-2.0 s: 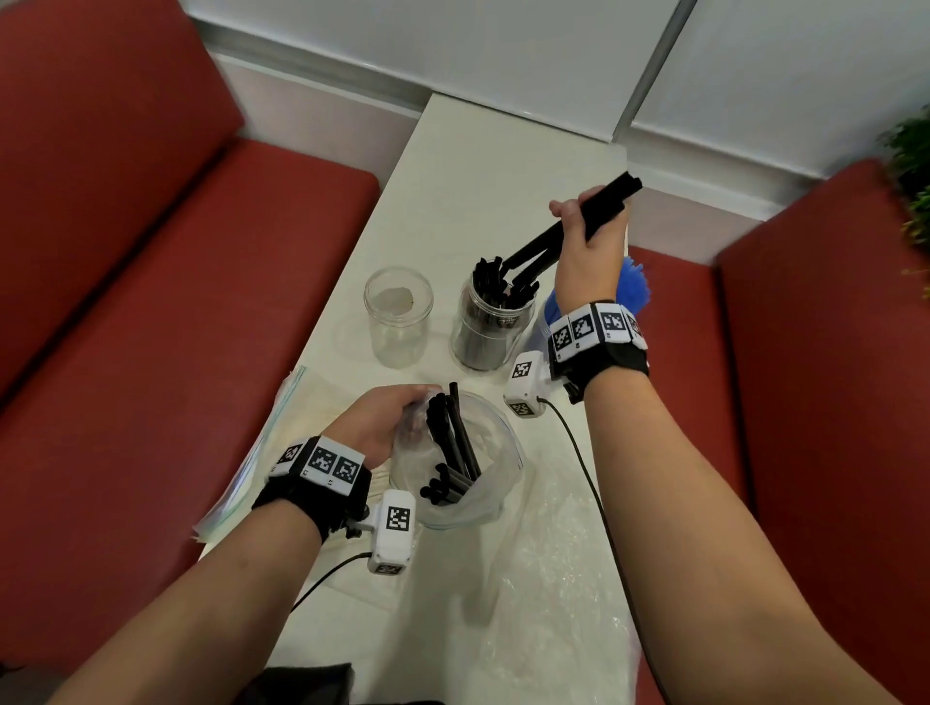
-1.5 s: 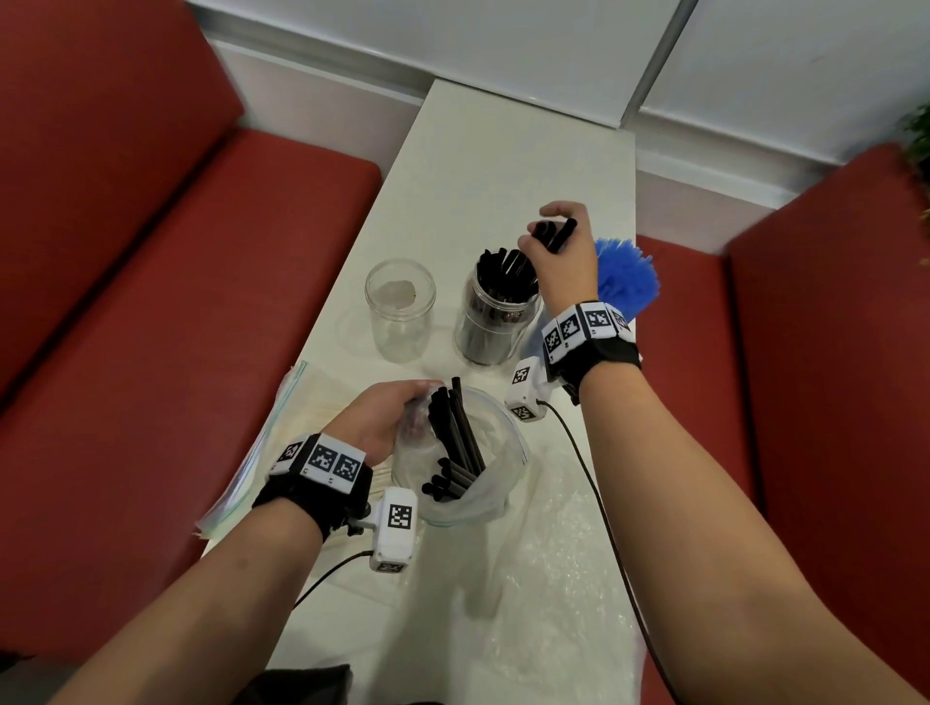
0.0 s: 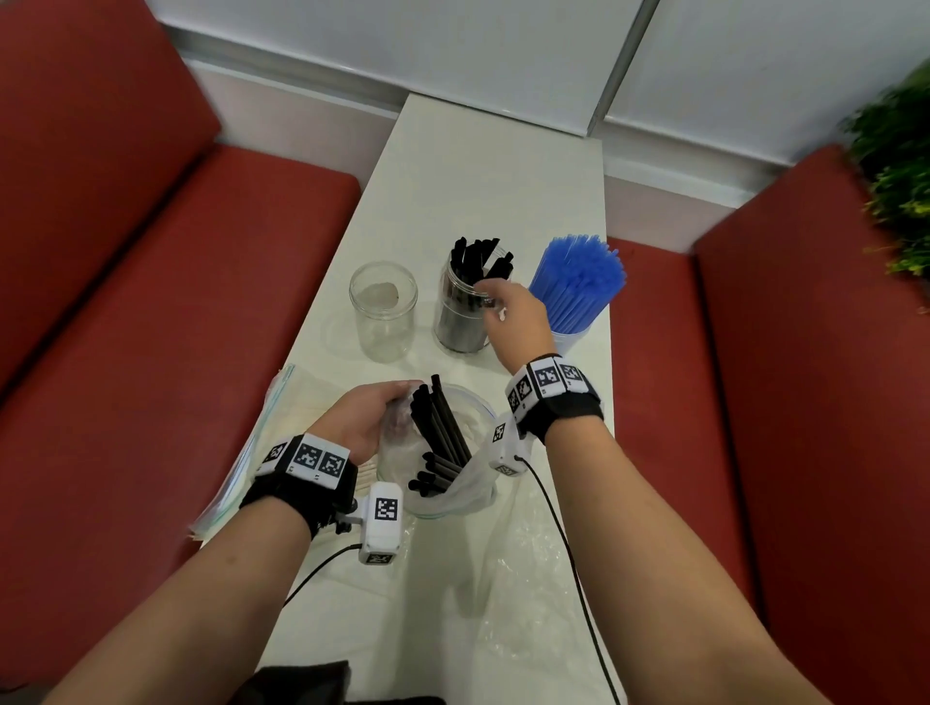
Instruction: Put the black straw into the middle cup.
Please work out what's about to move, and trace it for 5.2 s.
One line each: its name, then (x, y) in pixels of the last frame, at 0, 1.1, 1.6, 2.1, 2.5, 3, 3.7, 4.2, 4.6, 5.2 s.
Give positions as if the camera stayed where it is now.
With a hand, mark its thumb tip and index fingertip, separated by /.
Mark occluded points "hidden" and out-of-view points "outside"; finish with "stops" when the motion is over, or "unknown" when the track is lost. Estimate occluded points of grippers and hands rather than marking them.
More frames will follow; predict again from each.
clear zip plastic bag: (443, 452) (431, 470) (447, 453) (444, 434) (443, 434) (441, 437) (440, 441) (430, 467) (429, 467) (423, 462)
bunch of black straws: hidden (460, 421) (558, 191) (531, 211) (510, 228) hidden hidden hidden hidden hidden
bunch of black straws: hidden hidden (436, 427) (431, 408) (433, 407) (433, 408) (432, 412) (442, 426) (441, 431) (445, 414)
right hand: (495, 309)/(477, 285) (448, 423)/(452, 412) (553, 169)/(566, 153) (528, 198)/(537, 188) (495, 222)/(507, 198) (473, 246)/(500, 201) (479, 266)/(467, 247) (422, 431)/(437, 412) (439, 442)/(437, 426) (435, 431)/(433, 425)

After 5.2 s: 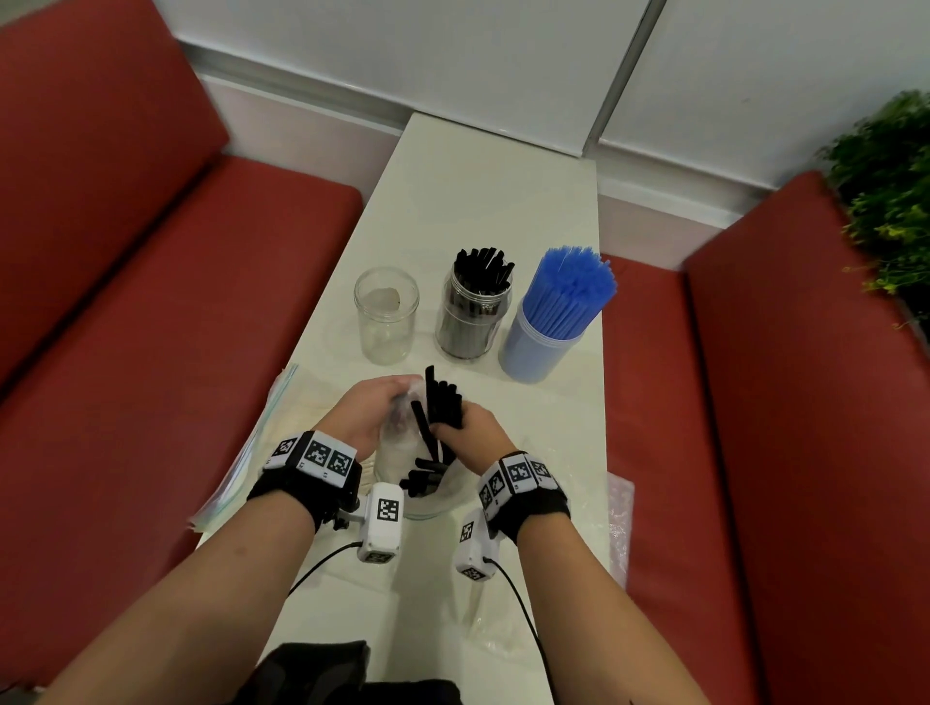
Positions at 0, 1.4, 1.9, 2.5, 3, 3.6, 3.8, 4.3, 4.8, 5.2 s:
clear zip plastic bag: (421, 458) (445, 432) (441, 432) (444, 436) (442, 436) (444, 437) (443, 437) stops
bunch of black straws: (443, 411) (537, 215) (534, 183) (537, 203) (525, 197) (501, 234) (481, 267) hidden hidden hidden
left hand: (413, 387)/(427, 389) (415, 376)/(431, 379) (411, 380)/(426, 379) (417, 382)/(430, 382) (414, 382)/(428, 382) (416, 383)/(430, 383) (417, 385)/(431, 386) (417, 383)/(431, 384) (415, 384)/(428, 386) (426, 389)/(426, 357)
right hand: (433, 428)/(432, 422) (509, 192)/(523, 203) (508, 147)/(528, 167) (504, 181)/(524, 193) (483, 189)/(496, 203) (493, 197)/(496, 185) (471, 251)/(472, 239) (447, 277)/(479, 245) (467, 255)/(466, 225) (446, 441)/(440, 398)

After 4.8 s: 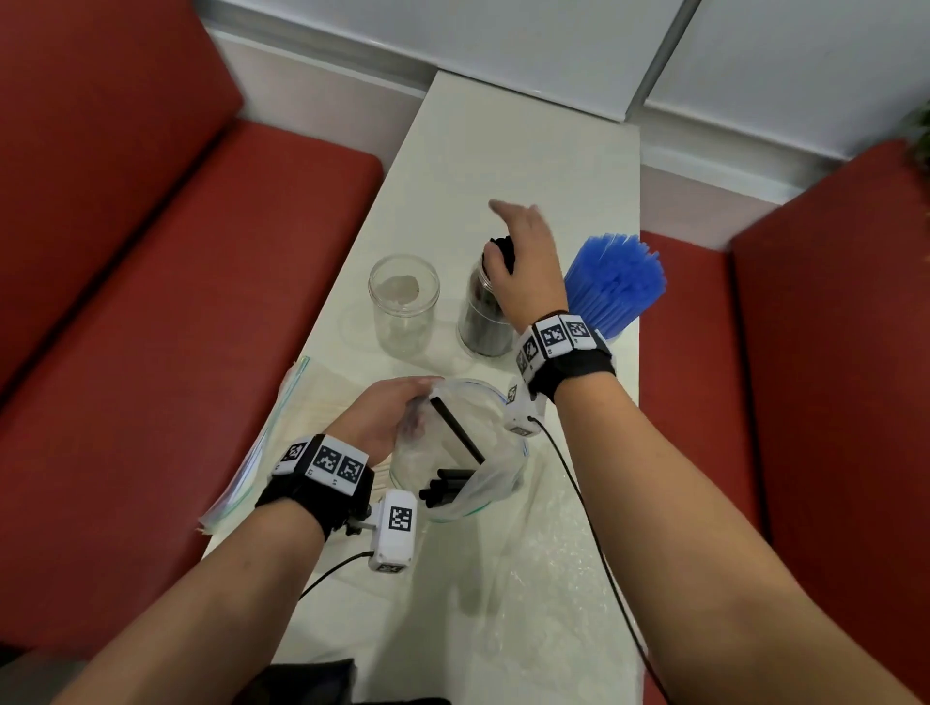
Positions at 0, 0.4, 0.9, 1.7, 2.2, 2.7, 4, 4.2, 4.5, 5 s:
clear zip plastic bag: (459, 449) (455, 449) (453, 450) (465, 451) (460, 462) (474, 440) stops
bunch of black straws: hidden (462, 476) (447, 470) (464, 439) (477, 425) (555, 304) (544, 202) (555, 193) (550, 214) (528, 238)
bunch of black straws: hidden hidden hidden hidden (444, 453) (449, 444) (448, 434) (446, 437) stops
left hand: (432, 390)/(447, 390) (444, 399)/(445, 360) (431, 421)/(420, 388) (425, 406)/(431, 422) (420, 423)/(436, 411) (429, 405)/(446, 402) (436, 388)/(450, 386) stops
right hand: (494, 247)/(494, 211) (465, 455)/(460, 405) (463, 479)/(459, 436) (464, 454)/(461, 436) (466, 437)/(469, 416) (515, 271)/(531, 282) (508, 193)/(526, 205) (512, 189)/(530, 201) (507, 229)/(519, 227) (510, 230)/(509, 224)

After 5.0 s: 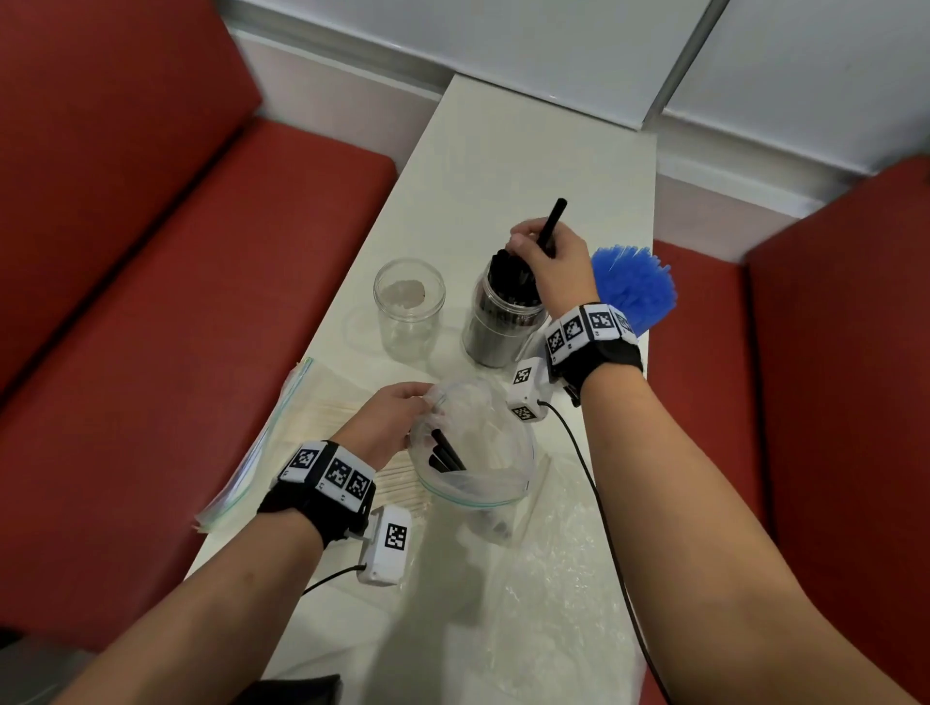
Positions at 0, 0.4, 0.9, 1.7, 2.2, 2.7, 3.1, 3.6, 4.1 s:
clear zip plastic bag: (472, 449) (473, 449) (470, 451) (462, 466) (461, 463) (466, 460) stops
bunch of black straws: (443, 452) (446, 453) (441, 457) (468, 451) (506, 420) (562, 229) (578, 205) (576, 224) (577, 232)
left hand: (433, 401)/(447, 398) (433, 407)/(447, 401) (428, 400)/(432, 395) (429, 420)/(443, 434) (406, 420)/(410, 429) (421, 420)/(427, 430) stops
right hand: (519, 239)/(518, 232) (513, 238)/(519, 219) (498, 279)/(520, 230) (462, 488)/(455, 472) (482, 411)/(487, 411) (547, 229)/(546, 220) (560, 203)/(560, 194) (552, 228)/(562, 217) (557, 251)/(561, 232)

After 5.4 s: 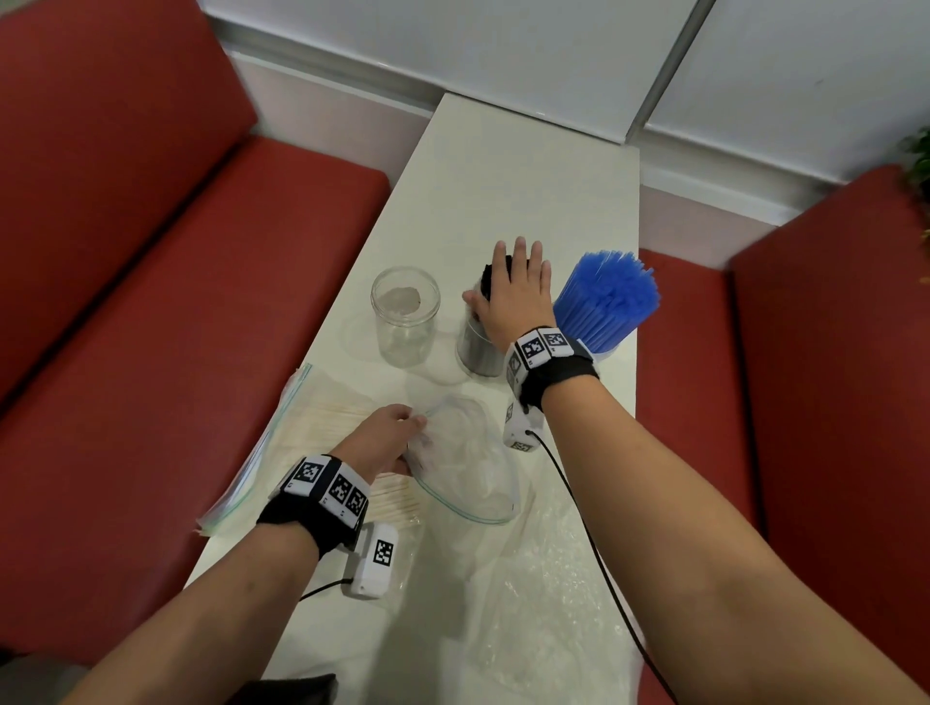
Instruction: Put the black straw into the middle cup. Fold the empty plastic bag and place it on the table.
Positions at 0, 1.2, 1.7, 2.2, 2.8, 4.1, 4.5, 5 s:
clear zip plastic bag: (464, 459) (485, 515) (517, 447) (508, 454) (524, 451) (502, 418) (514, 444) (532, 470)
left hand: (423, 418)/(427, 427) (405, 441)/(402, 436) (540, 468)/(521, 404) (422, 318)/(446, 338) (383, 285)/(383, 289) (398, 332)/(401, 327) (394, 299)/(399, 313) (354, 269)/(371, 313)
right hand: (473, 289)/(504, 243) (586, 485)/(583, 472) (574, 407)/(547, 397) (603, 416)/(589, 439) (770, 406)/(741, 432) (639, 413)/(629, 399) (698, 416)/(673, 427) (806, 426)/(748, 434)

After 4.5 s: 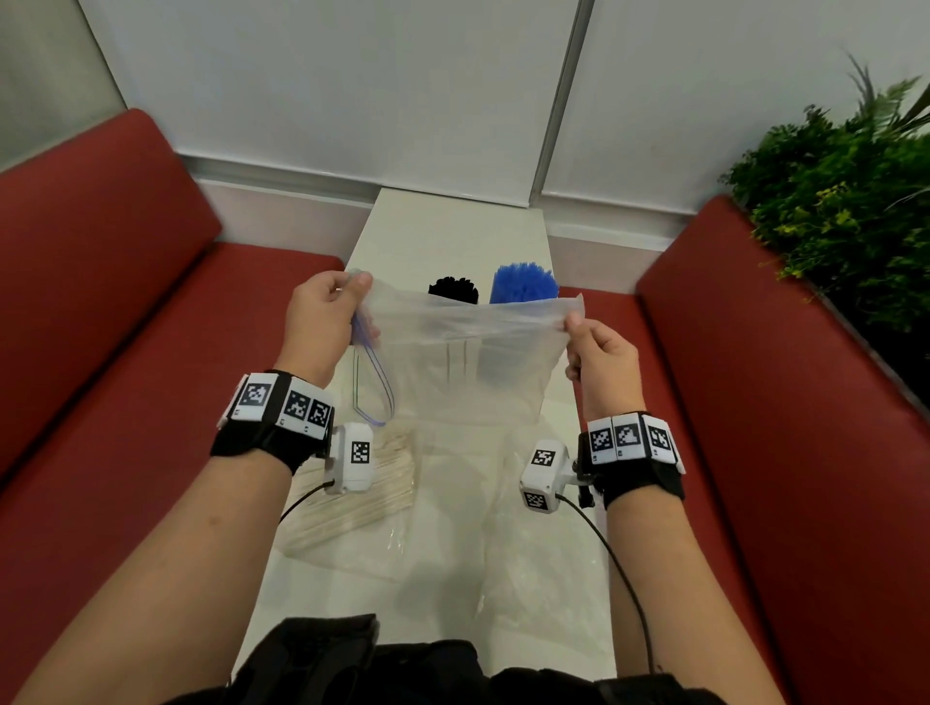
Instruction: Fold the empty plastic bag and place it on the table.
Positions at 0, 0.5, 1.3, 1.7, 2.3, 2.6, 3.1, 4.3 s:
clear zip plastic bag: (461, 363) (470, 362) (452, 413) (460, 421) (462, 414) (494, 404) (533, 411) (505, 345)
left hand: (366, 277)/(370, 290) (340, 251)/(353, 277) (376, 376)/(380, 346) (431, 399)/(372, 384) (315, 350)/(317, 342) (392, 349)/(386, 322) (424, 305)/(426, 298) (388, 300)/(396, 309)
right hand: (569, 319)/(557, 330) (613, 293)/(591, 312) (514, 373)/(532, 363) (533, 365)/(536, 370) (522, 376)/(521, 382) (578, 314)/(569, 306) (633, 296)/(624, 294) (620, 258)/(640, 309)

